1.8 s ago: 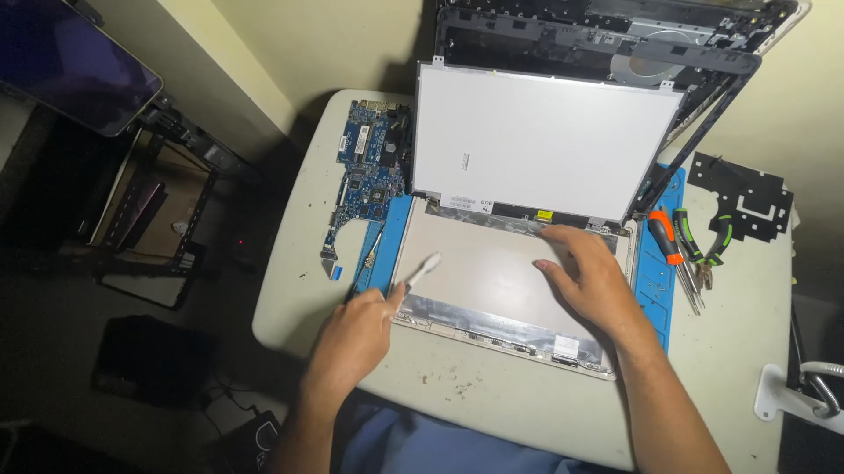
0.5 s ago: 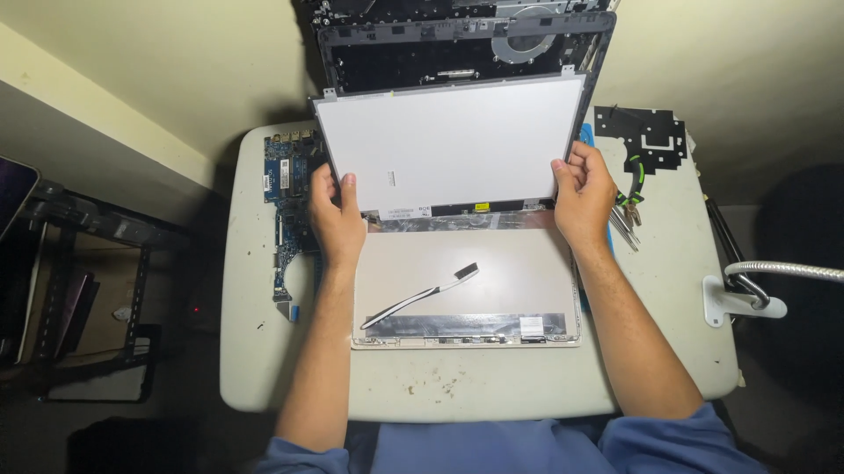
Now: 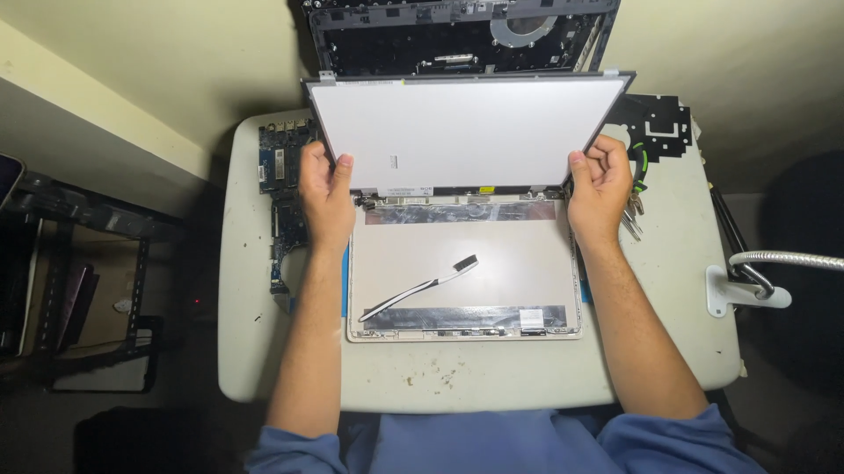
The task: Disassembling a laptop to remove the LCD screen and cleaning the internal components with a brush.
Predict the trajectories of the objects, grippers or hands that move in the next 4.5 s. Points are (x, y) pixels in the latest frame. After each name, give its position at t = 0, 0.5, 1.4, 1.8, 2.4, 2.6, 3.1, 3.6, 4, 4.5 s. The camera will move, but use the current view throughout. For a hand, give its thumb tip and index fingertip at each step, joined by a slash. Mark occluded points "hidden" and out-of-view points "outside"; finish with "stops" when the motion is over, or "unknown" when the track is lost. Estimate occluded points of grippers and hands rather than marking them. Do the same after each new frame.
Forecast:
white-backed LCD panel: (464, 136) (463, 111) (462, 112) (462, 115) (460, 117) stops
left hand: (341, 156)/(336, 152) (343, 130)/(337, 119) (350, 130)/(343, 121) (350, 129)/(344, 121) (350, 131)/(345, 122) (351, 131)/(345, 123) (352, 132)/(346, 126) (352, 135)/(346, 128) (352, 142)/(345, 135) (352, 144)/(344, 135)
right hand: (580, 153)/(585, 140) (573, 133)/(583, 121) (477, 186)/(517, 173) (480, 185)/(516, 174) (486, 185)/(511, 174) (488, 184)/(511, 174) (483, 189)/(510, 176) (490, 185)/(508, 178) (484, 223)/(501, 179) (479, 222)/(490, 183)

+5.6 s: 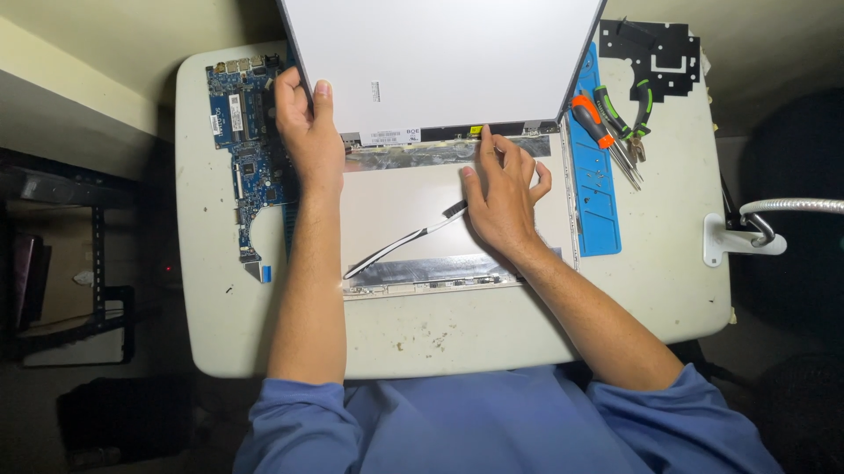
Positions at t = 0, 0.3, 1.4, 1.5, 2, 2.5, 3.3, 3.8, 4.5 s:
right hand: (471, 171)/(483, 129) (471, 170)/(485, 129) (468, 173)/(488, 126) (468, 173)/(486, 127) (470, 173)/(474, 138) (463, 175)/(463, 139) (459, 175)/(479, 144) (503, 166)/(506, 147) (493, 162)/(495, 143)

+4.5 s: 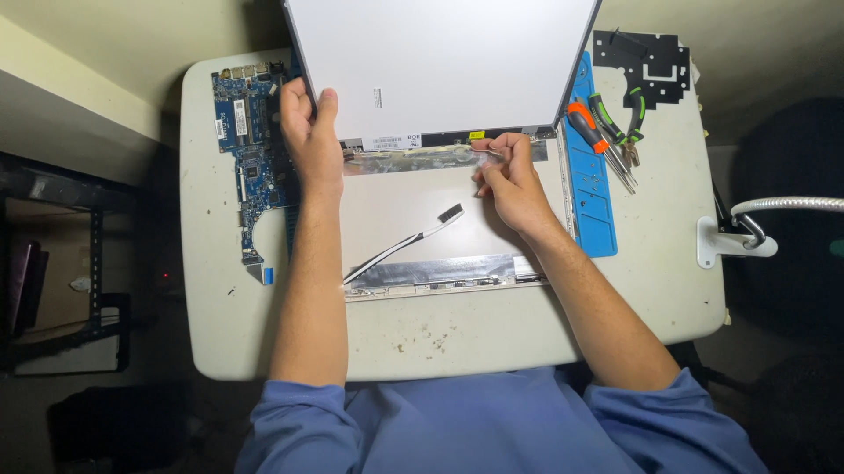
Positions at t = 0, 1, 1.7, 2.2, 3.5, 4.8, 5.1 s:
thin dark-handled precision screwdriver: hidden (288, 285) (300, 253) (397, 198) (427, 169) (426, 159) (424, 157)
left hand: (327, 92)/(319, 84) (285, 133)/(272, 102) (300, 282)/(294, 283) (380, 208)/(379, 210) (410, 175)/(408, 180) (409, 155)/(404, 162) (410, 160)/(404, 165)
right hand: (491, 167)/(493, 149) (521, 94)/(576, 48) (525, 95)/(581, 52) (478, 131)/(587, 47) (473, 138)/(564, 54) (474, 138)/(553, 58) (472, 139)/(553, 58)

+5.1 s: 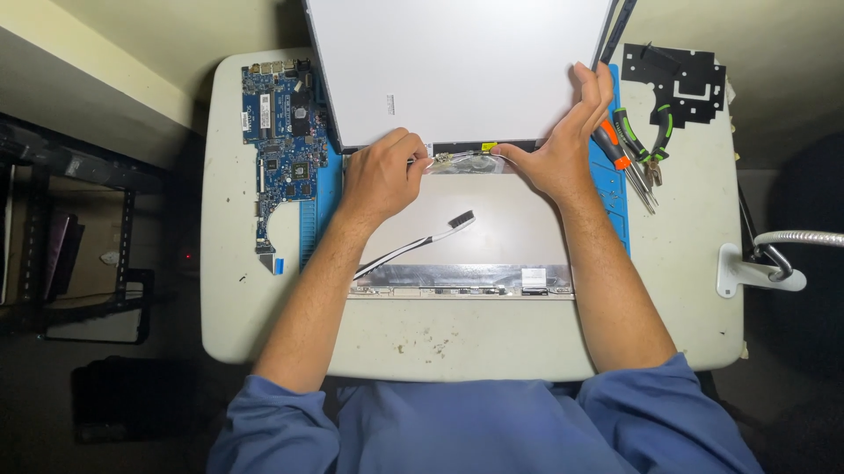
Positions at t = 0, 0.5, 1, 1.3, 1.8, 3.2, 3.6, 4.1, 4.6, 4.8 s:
thin dark-handled precision screwdriver: (437, 159) (435, 159) (437, 159) (438, 158) (432, 158) (331, 288) stops
left hand: (424, 161)/(417, 165) (420, 152)/(418, 167) (427, 161)/(422, 164) (425, 150)/(425, 167) (422, 156)/(423, 165) (485, 185)/(467, 148) (508, 179)/(476, 154) (488, 163)/(481, 149) (478, 153)/(485, 154) (480, 152)/(482, 155)

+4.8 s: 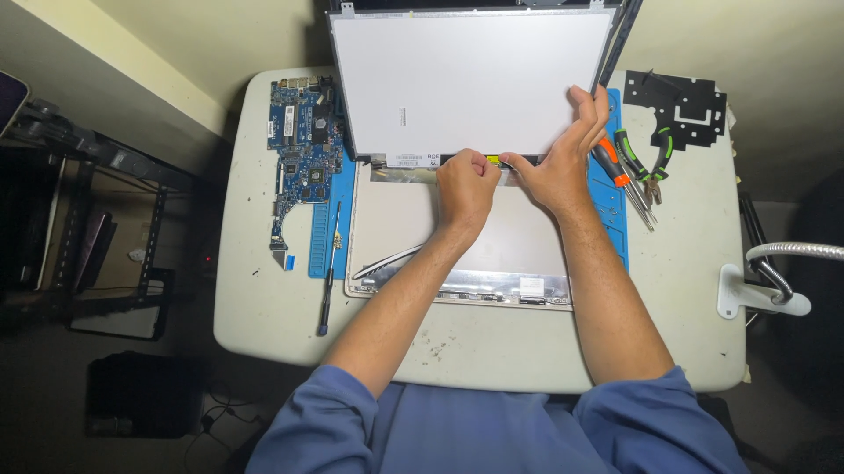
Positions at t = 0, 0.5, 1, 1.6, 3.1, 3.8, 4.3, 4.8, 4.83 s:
white-backed LCD panel: (470, 86) (466, 88) (468, 90) (470, 88) (469, 89) (464, 92) (456, 104) stops
black and white toothbrush: (400, 255) (400, 255) (400, 255) (400, 255) (419, 167) (439, 173) (417, 282) (450, 289) (450, 289)
left hand: (485, 167)/(487, 171) (420, 146)/(407, 126) (374, 128)/(339, 110) (400, 194)/(393, 181) (390, 176)/(397, 178) (417, 186)/(427, 182) (384, 295)/(397, 291) (417, 300)/(436, 290) (421, 300)/(439, 291)
right hand: (497, 153)/(571, 93) (496, 156)/(568, 97) (482, 164)/(554, 98) (484, 158)/(562, 96) (547, 158)/(575, 106) (563, 144)/(595, 100) (533, 143)/(592, 111) (545, 141)/(586, 97) (545, 141)/(586, 98)

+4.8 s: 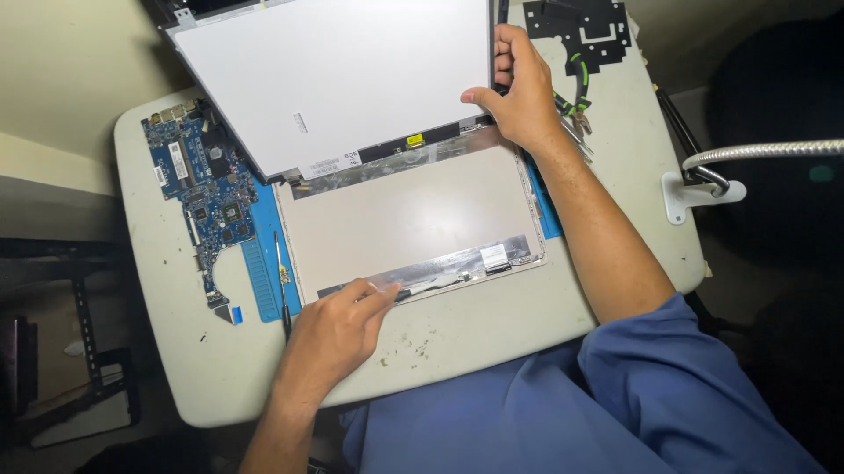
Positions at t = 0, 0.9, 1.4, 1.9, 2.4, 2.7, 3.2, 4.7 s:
white-backed LCD panel: (350, 79) (348, 78) (352, 77) (351, 71) (359, 72) (370, 73) (365, 73) (386, 73)
black and white toothbrush: (409, 291) (497, 271) (484, 181) (465, 135) (475, 133) (471, 136) (491, 201) (272, 280)
left hand: (387, 305)/(403, 289) (456, 284)/(466, 285) (453, 191)/(466, 186) (434, 156)/(443, 155) (448, 159)/(458, 156) (447, 159)/(461, 149) (444, 222)/(469, 218) (268, 311)/(265, 293)
right hand: (461, 97)/(489, 40) (461, 98)/(488, 46) (461, 101)/(492, 57) (460, 99)/(489, 51) (456, 95)/(493, 53) (460, 95)/(491, 49) (458, 96)/(498, 53) (464, 99)/(488, 63)

